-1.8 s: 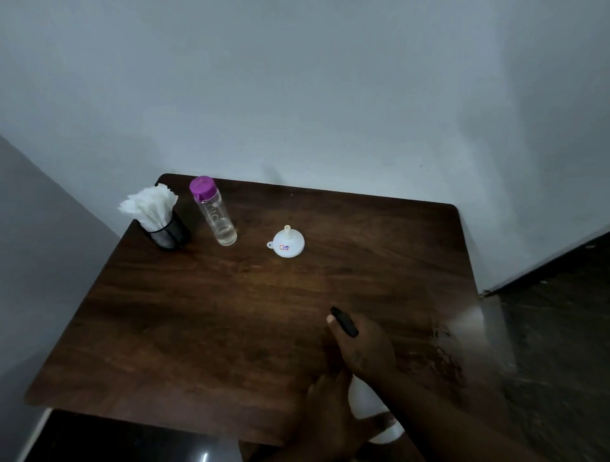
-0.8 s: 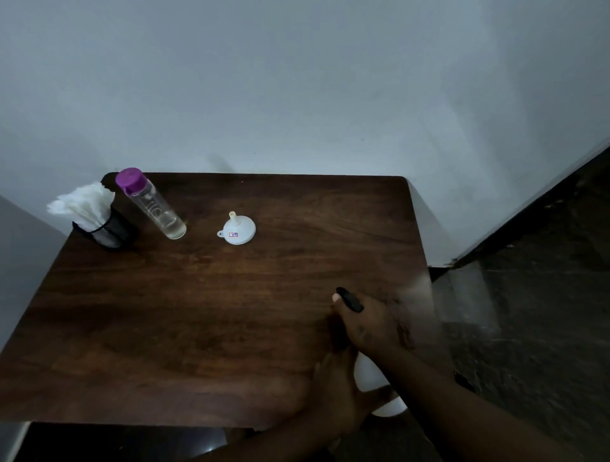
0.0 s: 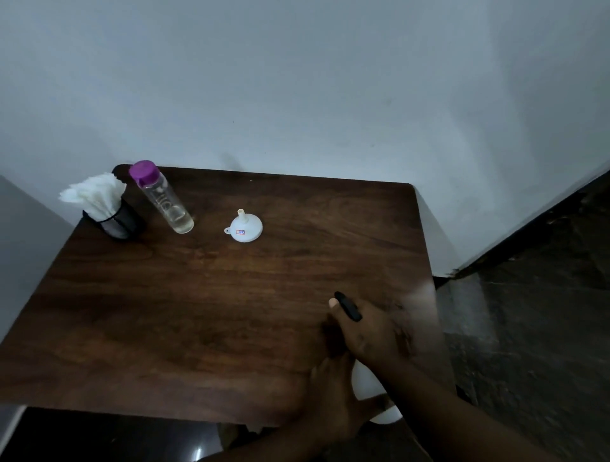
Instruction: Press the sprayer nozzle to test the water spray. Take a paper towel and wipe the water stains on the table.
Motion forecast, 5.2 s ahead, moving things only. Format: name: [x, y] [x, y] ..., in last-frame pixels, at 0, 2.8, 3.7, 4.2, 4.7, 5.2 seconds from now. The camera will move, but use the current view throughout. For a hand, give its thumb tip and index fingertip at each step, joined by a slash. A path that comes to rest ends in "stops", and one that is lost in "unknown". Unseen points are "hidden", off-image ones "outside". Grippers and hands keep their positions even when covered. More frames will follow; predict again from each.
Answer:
white spray bottle with black nozzle: [367, 381] [263, 295] [316, 213] stops
right hand: [334, 299]/[339, 316] [254, 271]/[245, 255] [320, 230]/[329, 210] [325, 229]/[330, 209] [324, 240]/[337, 212] [283, 262]/[282, 265]

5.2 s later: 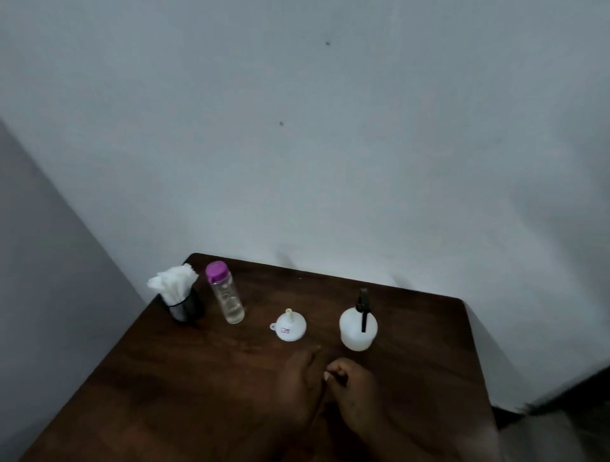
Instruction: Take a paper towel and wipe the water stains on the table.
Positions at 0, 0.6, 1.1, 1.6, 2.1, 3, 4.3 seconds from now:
folded white paper towel: hidden hidden hidden hidden [159, 293] [147, 292] [190, 338]
left hand: [322, 372]/[321, 348] [200, 355]/[198, 337] [159, 317]/[161, 315] [154, 284]/[156, 293] [153, 296]/[155, 297] [142, 307]/[138, 288] [201, 375]/[197, 353]
right hand: [325, 375]/[324, 379] [199, 352]/[199, 352] [164, 316]/[163, 314] [162, 288]/[160, 291] [162, 295]/[160, 293] [151, 293]/[148, 293] [189, 373]/[197, 362]

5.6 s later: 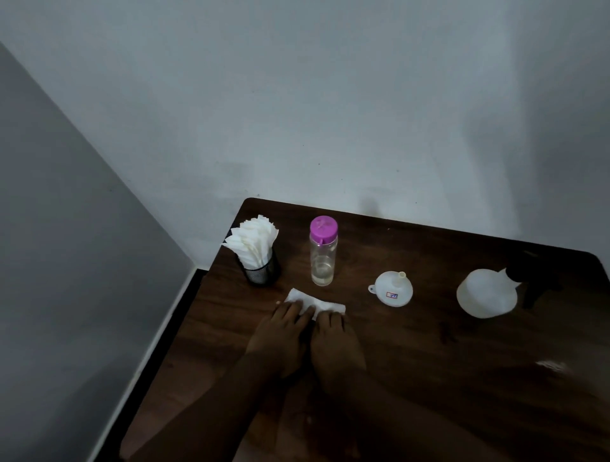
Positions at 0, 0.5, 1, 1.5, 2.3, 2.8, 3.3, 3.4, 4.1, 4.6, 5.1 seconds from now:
folded white paper towel: [315, 306] [273, 309] [332, 319] [413, 325] [539, 338] [566, 364] [509, 358] [493, 354] [376, 323] [304, 302] [255, 308]
left hand: [308, 340]/[310, 311] [275, 351]/[270, 328] [351, 357]/[334, 320] [432, 368]/[416, 325] [565, 390]/[544, 336] [569, 419]/[562, 365] [501, 402]/[508, 356] [482, 399]/[491, 352] [362, 368]/[375, 322] [294, 349]/[300, 304] [255, 342]/[254, 310]
right hand: [316, 348]/[321, 318] [283, 333]/[282, 305] [344, 341]/[339, 313] [421, 354]/[417, 323] [541, 376]/[539, 340] [560, 406]/[563, 366] [491, 397]/[501, 364] [474, 394]/[484, 361] [362, 367]/[373, 330] [294, 342]/[303, 309] [261, 340]/[259, 307]

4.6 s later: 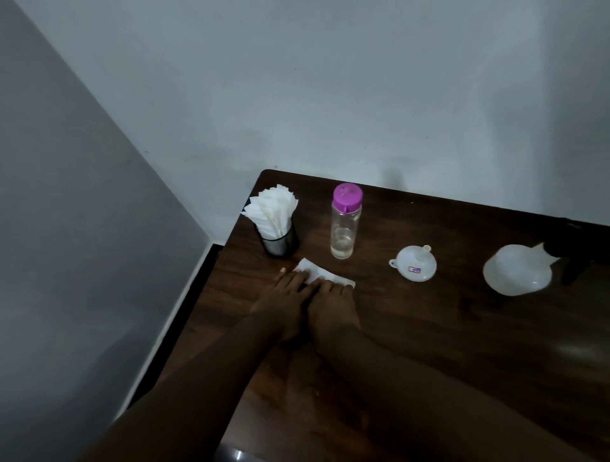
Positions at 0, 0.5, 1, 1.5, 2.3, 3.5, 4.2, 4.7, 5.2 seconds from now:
folded white paper towel: [323, 274] [274, 279] [297, 298] [362, 313] [502, 329] [594, 374] [467, 341] [390, 312] [312, 289]
left hand: [313, 320]/[319, 276] [275, 311]/[273, 281] [318, 331]/[300, 299] [400, 354]/[374, 317] [585, 400]/[514, 343] [587, 420]/[600, 373] [444, 385]/[464, 343] [368, 350]/[387, 312] [296, 333]/[309, 292]
right hand: [313, 313]/[322, 281] [280, 310]/[278, 278] [314, 322]/[306, 297] [383, 328]/[375, 308] [531, 354]/[514, 342] [581, 425]/[581, 379] [439, 386]/[452, 351] [361, 364]/[374, 324] [289, 338]/[295, 298]

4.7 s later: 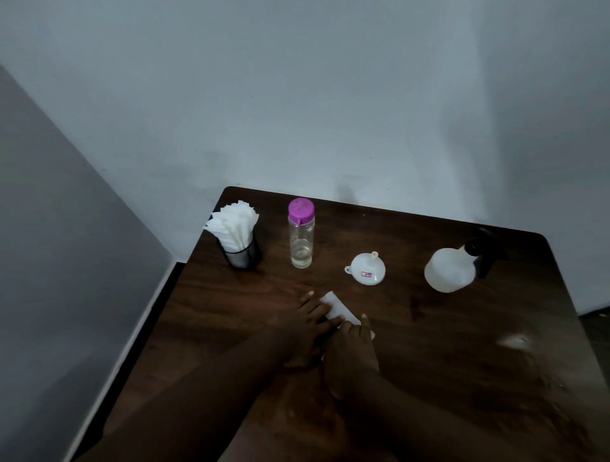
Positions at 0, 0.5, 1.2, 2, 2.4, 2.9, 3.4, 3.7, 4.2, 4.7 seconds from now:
folded white paper towel: [344, 313] [273, 297] [233, 314] [327, 337] [390, 343] [468, 339] [533, 351] [544, 368] [538, 400] [458, 383]
left hand: [326, 350]/[342, 314] [258, 340]/[270, 300] [251, 358]/[236, 332] [364, 369]/[335, 338] [436, 379]/[400, 345] [523, 379]/[486, 348] [588, 405]/[542, 362] [593, 430]/[554, 374] [545, 453]/[541, 398] [452, 429]/[462, 385]
right hand: [320, 364]/[331, 326] [252, 346]/[257, 307] [244, 347]/[236, 311] [348, 360]/[333, 331] [412, 367]/[393, 336] [503, 370]/[496, 357] [565, 382]/[536, 352] [572, 409]/[570, 402] [543, 442]/[538, 431] [447, 423]/[452, 388]

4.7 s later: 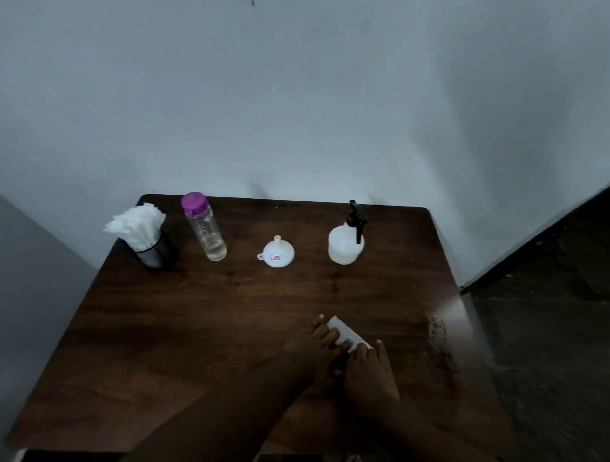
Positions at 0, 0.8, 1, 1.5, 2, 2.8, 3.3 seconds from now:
folded white paper towel: [348, 334] [210, 310] [178, 309] [137, 320] [146, 341] [288, 333] [365, 325]
left hand: [341, 372]/[352, 336] [199, 352]/[215, 313] [170, 349]/[183, 310] [139, 364]/[135, 341] [185, 377]/[165, 368] [334, 384]/[302, 366] [414, 362]/[383, 335]
right hand: [338, 368]/[347, 341] [199, 358]/[211, 335] [168, 350]/[181, 326] [133, 354]/[142, 322] [155, 346]/[162, 337] [300, 334]/[299, 328] [382, 331]/[374, 326]

